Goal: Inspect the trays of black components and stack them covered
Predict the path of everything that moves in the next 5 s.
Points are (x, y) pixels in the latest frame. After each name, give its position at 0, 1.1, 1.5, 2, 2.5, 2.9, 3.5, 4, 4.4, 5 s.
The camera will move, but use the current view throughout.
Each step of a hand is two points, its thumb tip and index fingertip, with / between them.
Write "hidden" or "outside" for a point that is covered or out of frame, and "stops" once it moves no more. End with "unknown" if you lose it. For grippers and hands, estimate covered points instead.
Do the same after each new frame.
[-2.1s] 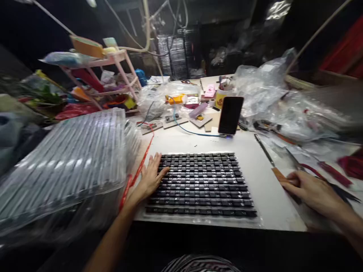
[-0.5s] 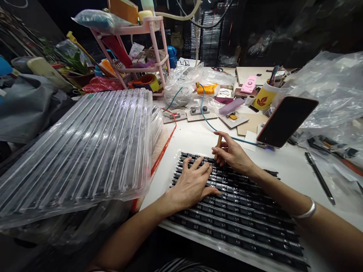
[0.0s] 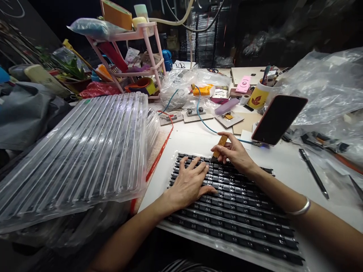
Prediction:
orange-handled blade: (220, 147) (350, 235) (337, 237) (330, 212) (329, 237) (327, 231) (333, 233) (337, 236) (335, 242) (336, 247)
tray of black components: (231, 206) (231, 206) (231, 206) (231, 206) (227, 200) (222, 190) (229, 193) (232, 192) (228, 195) (227, 198)
left hand: (219, 191)/(211, 168) (176, 198)/(169, 171) (179, 226)/(169, 192) (177, 224)/(169, 192) (175, 219)/(165, 188) unknown
right hand: (215, 145)/(218, 135) (348, 229)/(359, 210) (333, 234)/(343, 212) (333, 212)/(345, 203) (326, 232)/(334, 214) (326, 228)/(335, 213) (333, 230)/(338, 215) (332, 231)/(349, 221) (317, 234)/(344, 224) (320, 238)/(337, 227)

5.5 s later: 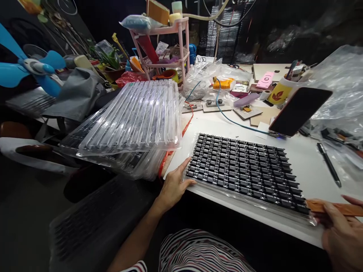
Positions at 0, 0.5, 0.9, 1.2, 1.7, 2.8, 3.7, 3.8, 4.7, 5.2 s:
orange-handled blade: (335, 208) (335, 208) (359, 211) (278, 173) (224, 159) outside outside stops
left hand: (193, 180)/(191, 157) (197, 181)/(195, 159) (209, 183)/(212, 169) (209, 185)/(215, 176) (209, 186)/(215, 175) (203, 182)/(201, 160) (204, 181)/(197, 157) (204, 181)/(197, 157) (200, 178)/(189, 157) (199, 175)/(187, 157)

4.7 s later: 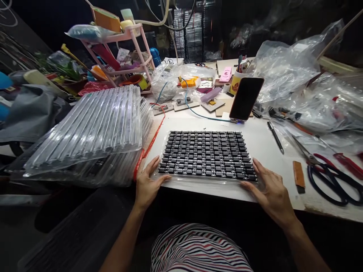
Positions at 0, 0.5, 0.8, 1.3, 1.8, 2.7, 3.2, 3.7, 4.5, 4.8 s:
clear ribbed plastic tray cover: (96, 125) (96, 125) (96, 125) (96, 125) (96, 125) (96, 125) (96, 125) (96, 125) (92, 124) (97, 108)
left hand: (170, 174)/(158, 156) (167, 171)/(155, 157) (166, 170)/(154, 157) (167, 170)/(154, 157) (166, 170)/(154, 156) (165, 166)/(154, 153) (165, 167)/(154, 154) (166, 172)/(156, 158) (105, 136)/(126, 127) (137, 143)/(125, 130)
right hand: (244, 182)/(253, 160) (249, 177)/(267, 156) (248, 177)/(266, 156) (248, 180)/(263, 160) (248, 182)/(263, 160) (248, 180)/(264, 160) (248, 179)/(263, 160) (246, 181)/(263, 160) (244, 184)/(255, 165) (246, 177)/(247, 161)

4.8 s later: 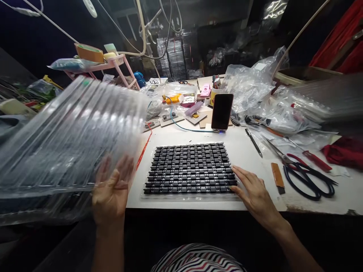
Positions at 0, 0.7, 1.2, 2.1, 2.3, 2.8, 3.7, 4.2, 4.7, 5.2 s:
clear ribbed plastic tray cover: (77, 136) (189, 171) (190, 172) (188, 167) (186, 166) (187, 172) hidden hidden hidden hidden
tray of black components: hidden (61, 163) (61, 163) (61, 163) (61, 163) (61, 163) (71, 168) (71, 181) (73, 158) (196, 167)
clear ribbed plastic tray cover: hidden (61, 161) (61, 161) (61, 161) (61, 161) (61, 161) (76, 164) (80, 175) (87, 152) hidden
left hand: (117, 168)/(106, 155) (146, 174)/(146, 168) (150, 167)/(150, 158) (152, 163)/(152, 155) (149, 162)/(150, 154) (154, 169)/(155, 158) (4, 244)/outside outside unknown
right hand: (231, 186)/(230, 169) (236, 175)/(234, 163) (229, 161)/(231, 154) (227, 153)/(225, 147) (223, 154)/(221, 148) (220, 161)/(217, 151) (95, 128)/(98, 121) (134, 141)/(110, 139) (141, 131)/(131, 124) (236, 150)/(235, 140)

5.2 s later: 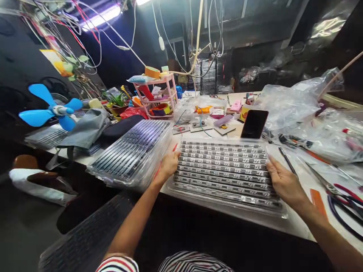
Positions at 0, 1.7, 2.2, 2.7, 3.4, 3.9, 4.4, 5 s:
tray of black components: (223, 171) (218, 175) stops
clear ribbed plastic tray cover: (223, 168) hidden hidden hidden (351, 180) (343, 172) (274, 174) (225, 175)
left hand: (178, 153)/(180, 159) (179, 163)/(179, 160) (180, 162)/(179, 159) (182, 162)/(179, 159) (183, 163)/(180, 159) (183, 163)/(180, 159) (170, 156)/(180, 162) (176, 164)/(179, 160)

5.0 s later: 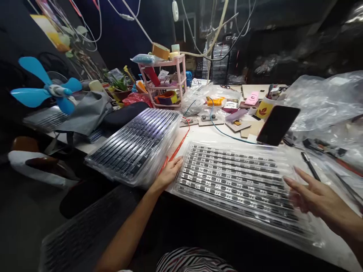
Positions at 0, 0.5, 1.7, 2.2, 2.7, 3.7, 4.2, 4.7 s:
tray of black components: (235, 181) (235, 181) (240, 159) (234, 129) (229, 172) (233, 175) stops
clear ribbed plastic tray cover: (241, 180) (230, 177) (238, 157) (232, 132) hidden hidden hidden hidden
clear ribbed plastic tray cover: hidden hidden hidden hidden (229, 170) (236, 160) (158, 133) (153, 116)
right hand: (285, 178)/(287, 169) (286, 183)/(271, 169) (292, 164)/(284, 157) (304, 129)/(298, 117) (270, 167)/(273, 170) unknown

